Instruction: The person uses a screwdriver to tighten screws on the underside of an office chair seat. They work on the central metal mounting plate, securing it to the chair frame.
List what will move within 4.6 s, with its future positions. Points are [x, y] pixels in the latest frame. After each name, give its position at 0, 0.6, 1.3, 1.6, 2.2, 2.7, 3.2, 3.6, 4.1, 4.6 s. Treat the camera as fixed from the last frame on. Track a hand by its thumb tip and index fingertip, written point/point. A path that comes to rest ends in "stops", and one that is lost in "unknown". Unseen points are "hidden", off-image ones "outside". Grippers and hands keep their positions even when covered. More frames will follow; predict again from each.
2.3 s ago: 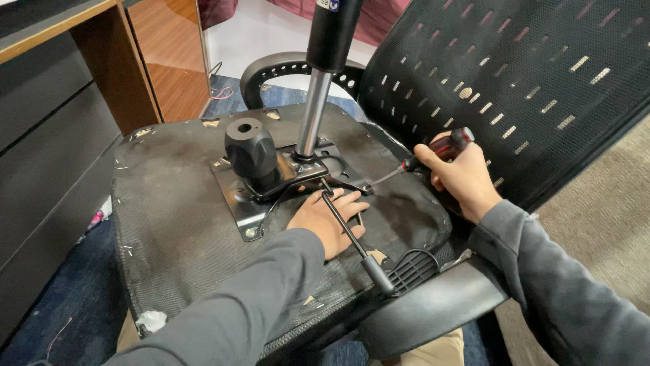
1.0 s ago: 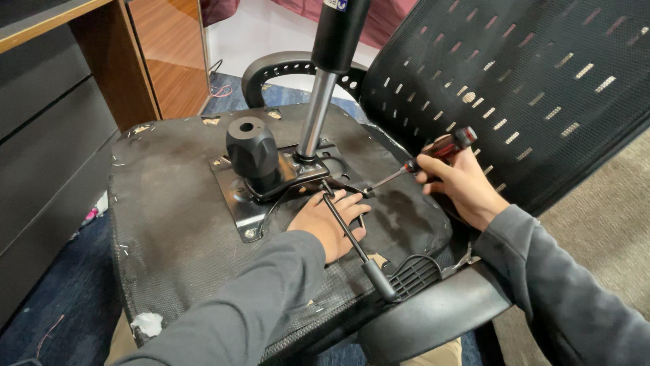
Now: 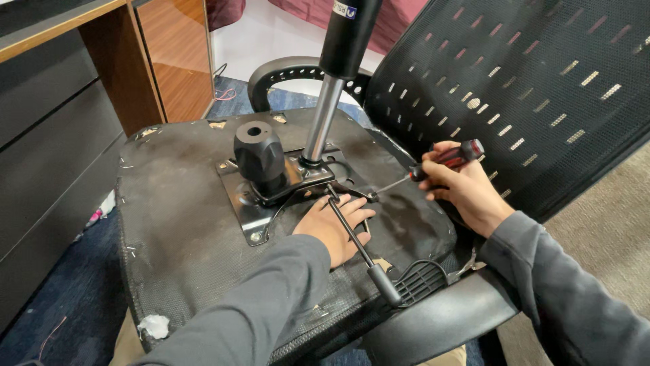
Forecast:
red and black screwdriver: [435, 166] [432, 163] [430, 156] [428, 151] [431, 159] [432, 155] [425, 153] [426, 151] [423, 159] [423, 151]
right hand: [430, 166]/[435, 150] [420, 162]/[427, 156] [425, 152]/[434, 154] [423, 149]/[435, 143] [431, 156]/[431, 144] [433, 145]/[428, 149] [430, 156]/[431, 144] [427, 155]/[432, 135] [416, 154]/[422, 149] [414, 148]/[420, 145]

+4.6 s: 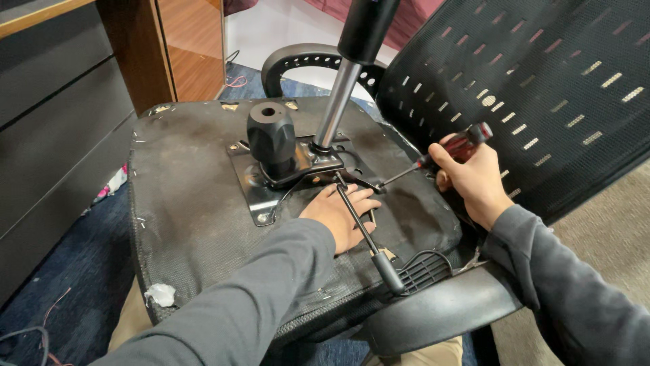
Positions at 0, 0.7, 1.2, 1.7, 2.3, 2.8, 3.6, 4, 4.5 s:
right hand: [433, 149]/[439, 146] [450, 157]/[448, 133] [449, 151]/[450, 143] [444, 153]/[446, 148] [450, 156]/[451, 142] [438, 158]/[440, 144] [446, 154]/[452, 148] [438, 156]/[446, 159] [449, 155]/[454, 162]

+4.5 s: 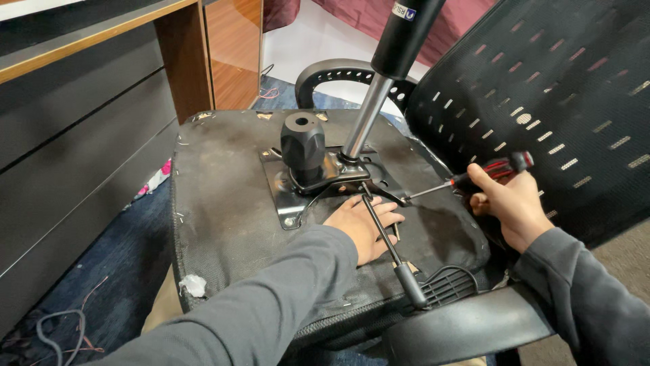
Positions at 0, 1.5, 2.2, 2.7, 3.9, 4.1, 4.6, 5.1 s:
right hand: [473, 171]/[477, 178] [466, 169]/[470, 164] [456, 170]/[460, 168] [455, 173]/[459, 165] [463, 166]/[469, 163] [468, 164]/[471, 165] [467, 166]/[470, 167] [467, 168]/[467, 161]

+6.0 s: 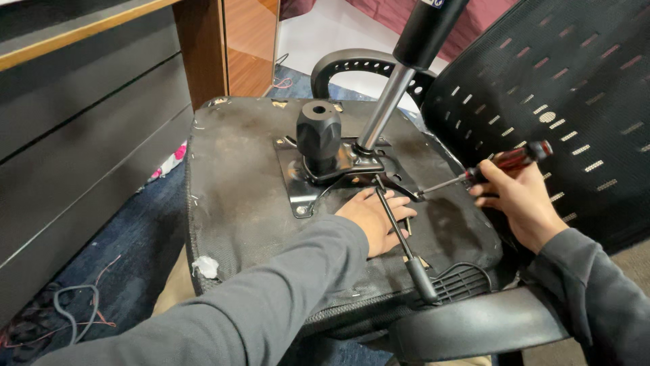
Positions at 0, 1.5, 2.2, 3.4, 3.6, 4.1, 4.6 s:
right hand: [484, 163]/[488, 161] [479, 165]/[480, 170] [483, 167]/[484, 163] [482, 164]/[486, 166] [495, 168]/[499, 151] [487, 166]/[496, 168] [488, 170]/[496, 161]

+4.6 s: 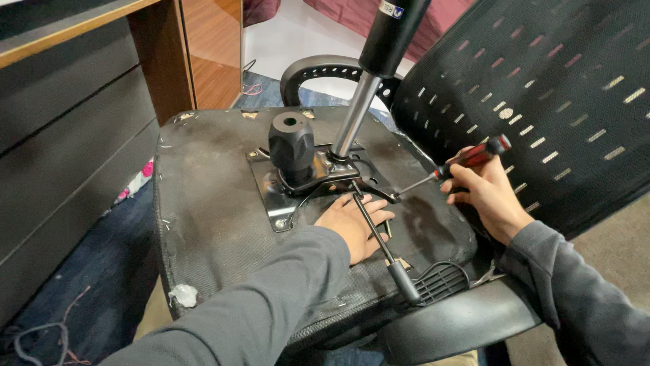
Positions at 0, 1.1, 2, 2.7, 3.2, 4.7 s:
right hand: [456, 167]/[463, 158] [452, 163]/[462, 161] [461, 161]/[467, 154] [447, 168]/[453, 160] [451, 163]/[457, 167] [442, 163]/[452, 180]

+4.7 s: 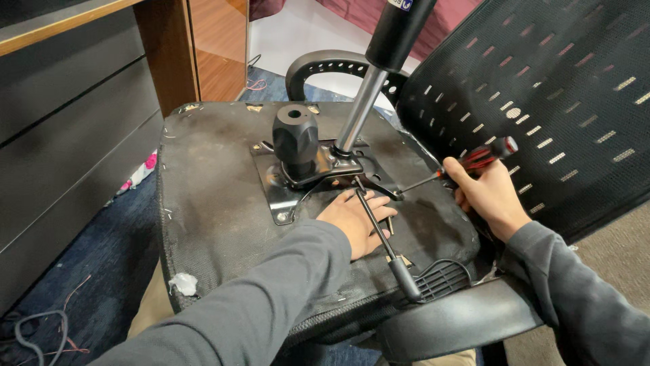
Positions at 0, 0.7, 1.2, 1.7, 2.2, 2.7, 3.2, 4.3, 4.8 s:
red and black screwdriver: [463, 165] [467, 163] [485, 159] [452, 207] [462, 235] [538, 215] [576, 169] [431, 233] [451, 234]
black office chair: [357, 177] [357, 177] [357, 177] [365, 179] [382, 183] [403, 181] [408, 178] [403, 187] [406, 185]
long metal screw: [391, 226] [391, 226] [391, 226] [387, 241] [382, 257] [424, 222] hidden hidden hidden
left hand: [386, 235]/[392, 210] [387, 233]/[393, 209] [388, 231]/[392, 207] [384, 246]/[391, 232] [377, 253]/[370, 250] [421, 216]/[413, 222] [394, 185]/[394, 183] [355, 192]/[358, 187] [369, 209]/[366, 204]
right hand: [446, 164]/[455, 181] [468, 152]/[470, 159] [485, 144]/[496, 147] [438, 219]/[448, 193] [458, 254]/[456, 225] [526, 229]/[527, 207] [554, 172]/[567, 156] [419, 245]/[435, 228] [439, 247]/[450, 221]

